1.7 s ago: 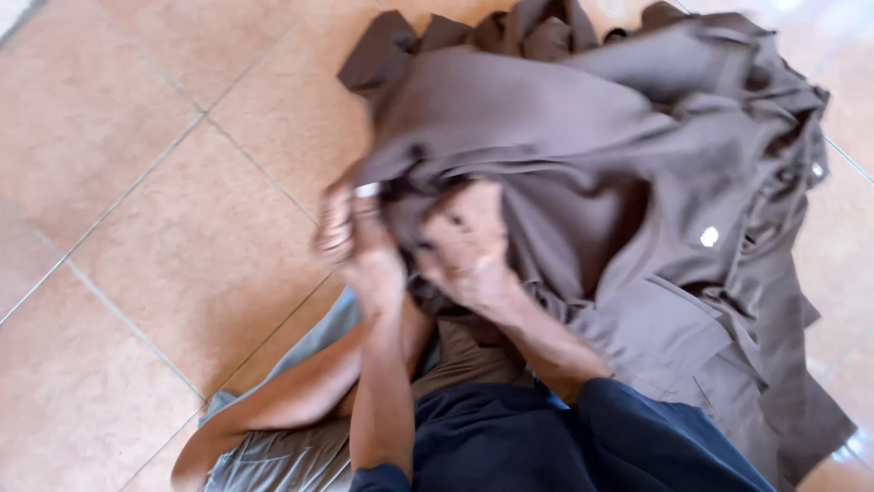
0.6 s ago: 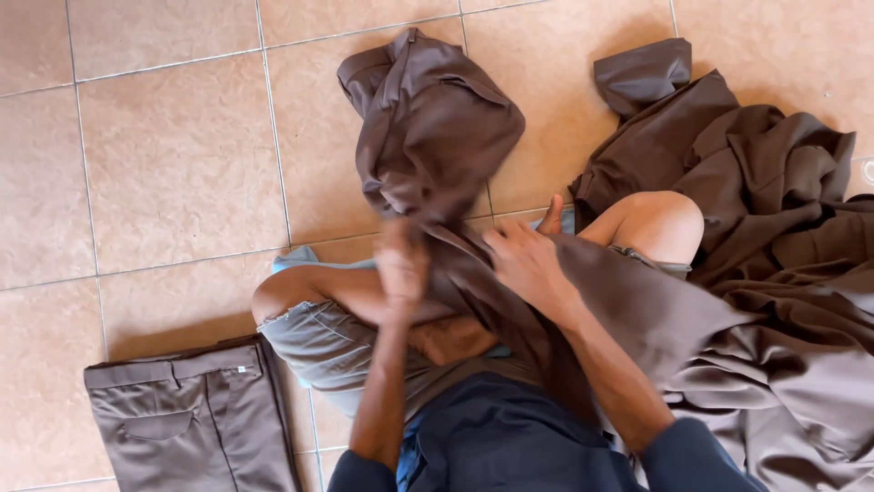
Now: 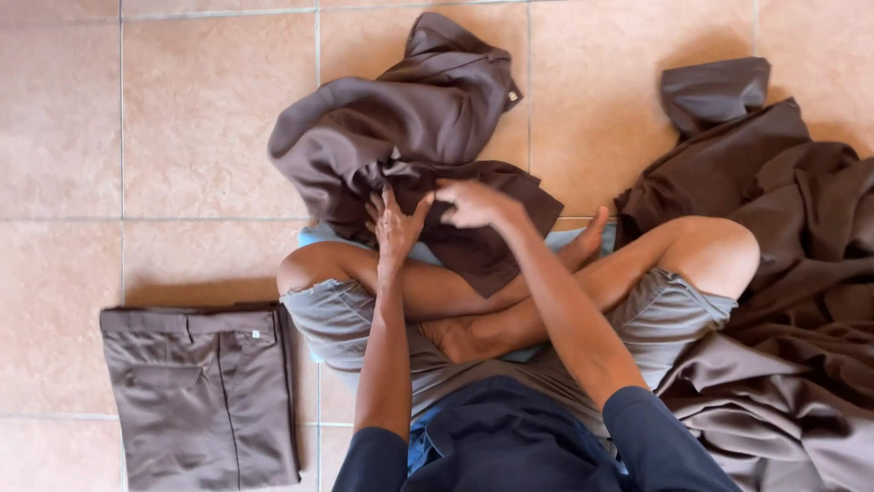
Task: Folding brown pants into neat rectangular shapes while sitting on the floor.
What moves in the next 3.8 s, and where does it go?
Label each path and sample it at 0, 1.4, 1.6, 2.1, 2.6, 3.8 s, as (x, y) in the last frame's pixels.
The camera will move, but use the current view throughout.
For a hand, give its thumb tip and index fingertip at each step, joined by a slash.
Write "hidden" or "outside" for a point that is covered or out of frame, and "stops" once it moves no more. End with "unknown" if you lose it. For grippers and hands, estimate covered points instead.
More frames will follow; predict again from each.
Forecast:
brown pants: (410, 144) (411, 111) (414, 116) (416, 146) (436, 173) (419, 166)
left hand: (434, 198)/(388, 184) (360, 168)/(355, 142) (402, 196)/(400, 176) (418, 187)/(417, 183) (465, 226)/(456, 229) (414, 195)/(382, 184)
right hand: (442, 223)/(433, 199) (503, 169)/(517, 133) (474, 230)/(472, 209) (479, 220)/(490, 201) (521, 147)/(534, 149) (545, 135)/(544, 143)

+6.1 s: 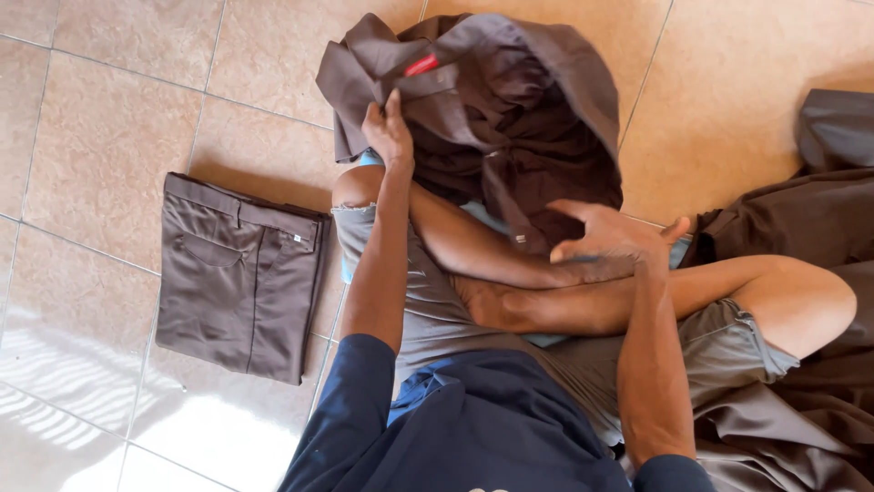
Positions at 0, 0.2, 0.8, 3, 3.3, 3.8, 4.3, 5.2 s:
brown pants: (478, 116) (476, 116) (526, 95) (644, 57) (654, 63) (659, 55) (661, 72) (626, 58)
left hand: (392, 95)/(392, 125) (390, 96)/(397, 114) (619, 161)/(627, 146) (429, 103)/(426, 105) (429, 117)/(421, 123) (416, 92)/(415, 101) (410, 87)/(409, 97) (452, 96)/(403, 93)
right hand: (661, 216)/(566, 200) (542, 267)/(544, 211) (596, 217)/(613, 184) (709, 193)/(710, 189) (667, 180)/(669, 161) (713, 139)/(703, 126) (679, 164)/(698, 143) (644, 146)/(639, 139)

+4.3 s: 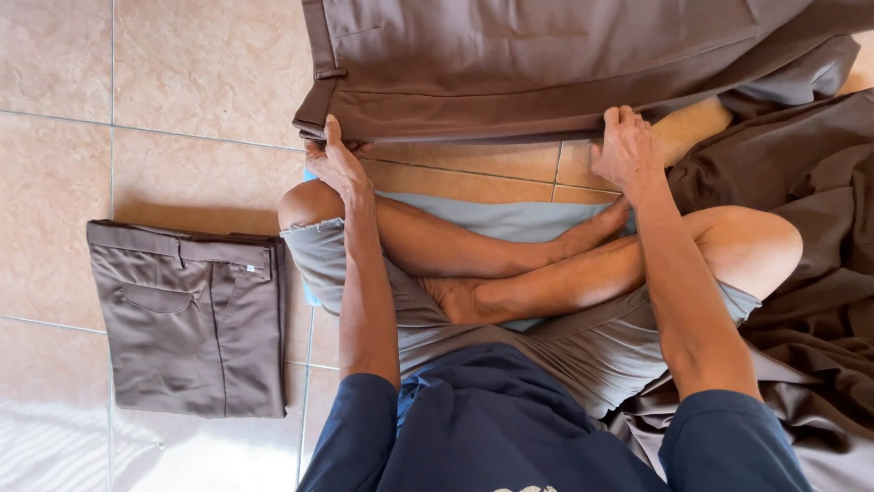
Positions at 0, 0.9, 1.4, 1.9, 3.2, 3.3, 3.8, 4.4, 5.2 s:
brown pants: (567, 66) (532, 56) (549, 60) (468, 67) (432, 64) (426, 67) (439, 77) (471, 78) (475, 82)
left hand: (325, 113)/(326, 122) (369, 117)/(317, 122) (496, 120)/(500, 122) (366, 131)/(365, 121) (408, 152)/(379, 163) (409, 155)/(382, 159) (386, 158)/(374, 155) (372, 160)/(371, 154) (368, 159)/(368, 156)
right hand: (601, 147)/(614, 125) (565, 138)/(559, 132) (608, 103)/(600, 99) (636, 84)/(628, 75) (453, 119)/(446, 105) (476, 118)/(467, 92) (519, 177)/(520, 152) (653, 59)/(676, 55) (641, 118)/(687, 95)

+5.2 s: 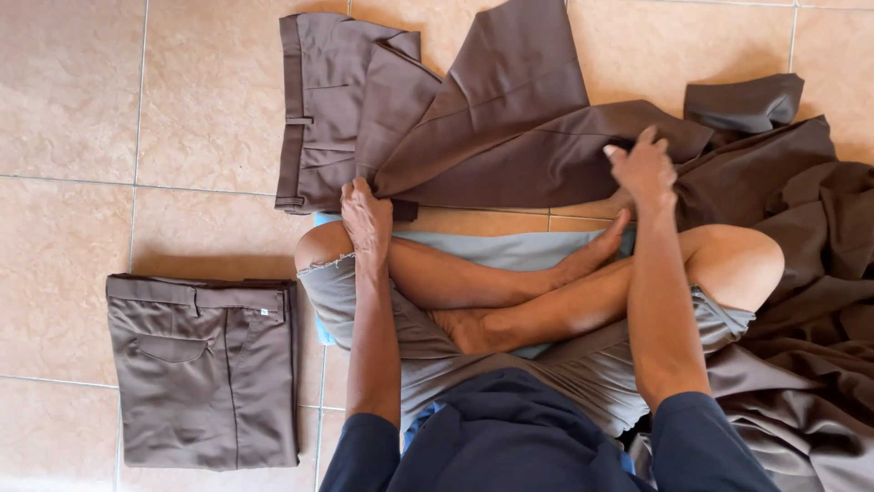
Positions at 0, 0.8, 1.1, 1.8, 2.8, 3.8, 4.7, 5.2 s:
brown pants: (464, 126) (445, 117) (445, 129) (475, 133) (482, 146) (454, 131) (443, 154) (441, 152)
left hand: (369, 198)/(369, 195) (365, 192)/(362, 192) (361, 200)/(363, 192) (361, 193)/(362, 184) (356, 193)/(357, 167) (365, 181)/(360, 159) (300, 212)/(308, 190) (398, 205)/(384, 169)
right hand: (617, 151)/(656, 130) (682, 112)/(709, 102) (613, 135)/(637, 144) (677, 127)/(688, 138) (536, 214)/(527, 203) (632, 151)/(619, 138) (526, 222)/(531, 210) (542, 185)/(550, 188)

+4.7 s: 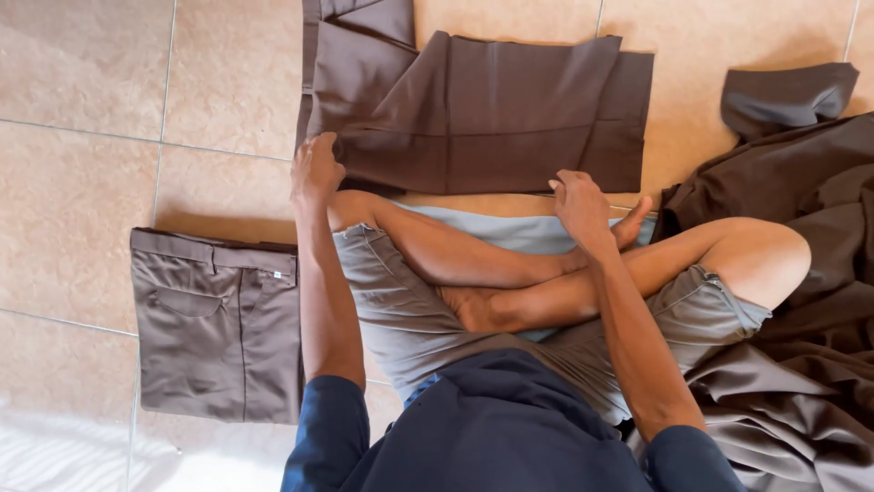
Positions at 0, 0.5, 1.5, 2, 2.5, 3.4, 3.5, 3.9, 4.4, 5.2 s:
brown pants: (471, 112) (469, 110) (468, 110) (465, 108) (463, 112) (474, 112) (470, 110) (466, 106) (474, 117) (431, 102)
left hand: (326, 167)/(335, 146) (423, 166)/(411, 128) (419, 167)/(407, 129) (419, 167)/(407, 129) (417, 166)/(405, 128) (428, 149)/(412, 110) (430, 147)/(410, 109) (440, 145)/(424, 114) (453, 136)/(425, 99) (469, 141)/(459, 128)
right hand: (553, 186)/(560, 175) (573, 148)/(582, 152) (586, 117)/(593, 122) (620, 127)/(644, 118) (621, 133)/(639, 138) (641, 142)/(645, 143) (634, 136)/(642, 144) (650, 139)/(658, 149) (644, 139)/(654, 140) (557, 84)/(568, 81)

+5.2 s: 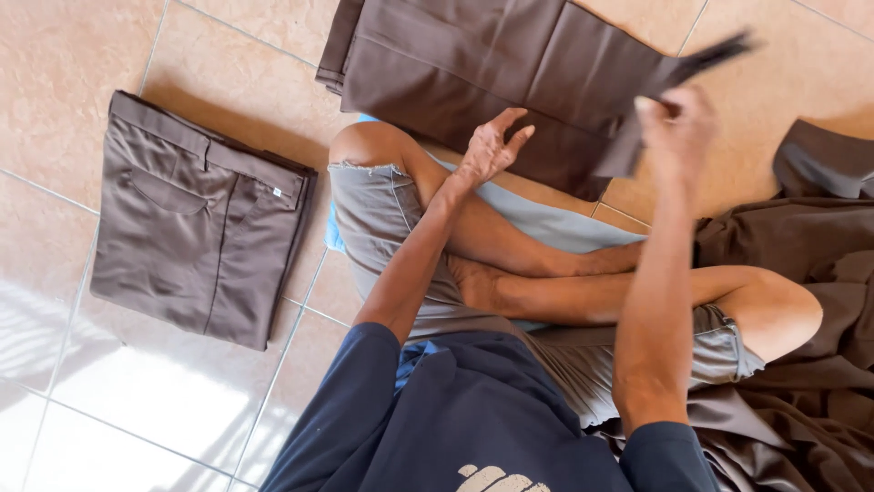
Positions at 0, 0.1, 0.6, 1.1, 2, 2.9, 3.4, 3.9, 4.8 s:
brown pants: (505, 75) (499, 73) (506, 82) (517, 80) (535, 88) (548, 88) (557, 90) (553, 87) (532, 86)
left hand: (530, 133)/(523, 114) (527, 127)/(519, 114) (544, 150)/(538, 137) (585, 141)/(571, 126) (566, 142)/(552, 129) (523, 128)/(513, 117) (503, 134)/(493, 95) (548, 135)/(530, 125) (516, 121)/(506, 123)
right hand: (649, 107)/(662, 108) (618, 96)/(624, 100) (649, 159)/(662, 161) (646, 164)/(657, 175) (680, 166)/(700, 180) (691, 172)/(714, 181) (717, 174)/(729, 185) (708, 169)/(735, 178) (703, 174)/(708, 183)

